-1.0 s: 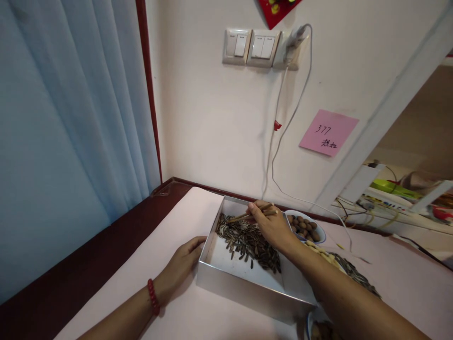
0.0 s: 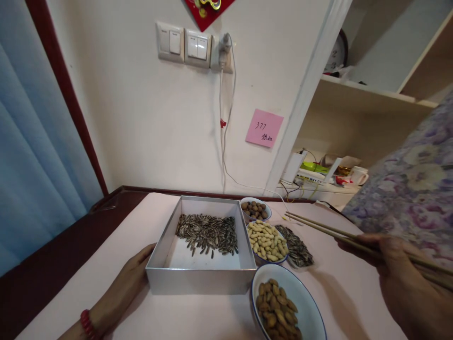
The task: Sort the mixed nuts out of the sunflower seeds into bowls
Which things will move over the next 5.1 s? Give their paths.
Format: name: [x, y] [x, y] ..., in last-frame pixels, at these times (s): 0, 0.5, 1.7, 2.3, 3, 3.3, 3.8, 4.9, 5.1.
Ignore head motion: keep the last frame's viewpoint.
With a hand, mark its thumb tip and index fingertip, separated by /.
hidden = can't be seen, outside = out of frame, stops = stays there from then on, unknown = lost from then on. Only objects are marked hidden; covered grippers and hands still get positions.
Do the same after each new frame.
pair of wooden chopsticks: [365, 246] [232, 213] [220, 211] [357, 239] [224, 211] [205, 213] [218, 210] [247, 215] [224, 215]
right hand: [375, 233]/[355, 236] [229, 205]/[228, 217] [214, 202]/[215, 214] [360, 226]/[349, 230] [216, 205]/[217, 217] [197, 206]/[202, 217] [215, 201]/[214, 212] [250, 207]/[246, 216] [217, 208]/[221, 220]

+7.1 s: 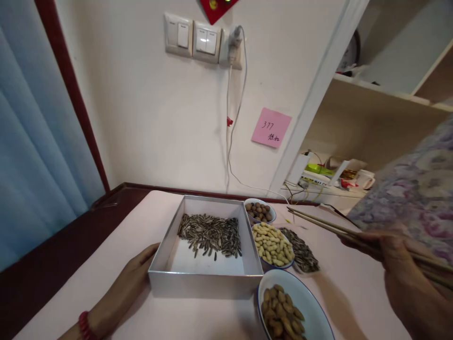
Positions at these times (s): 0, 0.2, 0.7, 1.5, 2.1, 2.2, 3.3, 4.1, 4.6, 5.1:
pair of wooden chopsticks: [367, 243] [366, 247] [253, 225] [226, 218] [239, 220] [248, 221] [254, 223] [228, 216] [355, 232] [348, 232]
right hand: [375, 234]/[357, 236] [365, 233]/[350, 236] [251, 217]/[248, 229] [217, 213]/[221, 224] [238, 211]/[238, 225] [248, 212]/[245, 224] [253, 216]/[250, 227] [224, 209]/[230, 222] [353, 220]/[337, 221] [350, 223]/[337, 225]

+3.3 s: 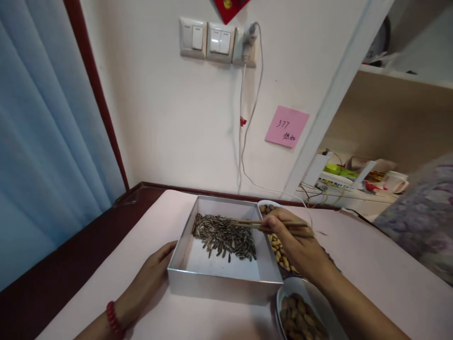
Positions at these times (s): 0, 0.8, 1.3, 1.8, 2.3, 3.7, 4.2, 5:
pair of wooden chopsticks: [272, 226] [243, 217] [393, 242] [382, 241] [258, 219] [378, 246] [287, 215] [241, 213]
right hand: [271, 218]/[267, 230] [239, 210]/[245, 224] [391, 229]/[369, 229] [385, 231]/[367, 233] [256, 209]/[256, 222] [387, 234]/[371, 238] [288, 205]/[279, 213] [236, 204]/[237, 215]

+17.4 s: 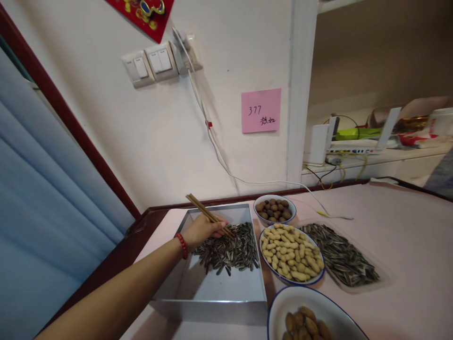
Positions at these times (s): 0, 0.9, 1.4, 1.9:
pair of wooden chopsticks: [210, 215] [213, 218] [210, 216] [203, 208]
left hand: [229, 224]/[228, 225] [229, 226]/[230, 228] [227, 222]/[226, 224] [217, 208]/[221, 208]

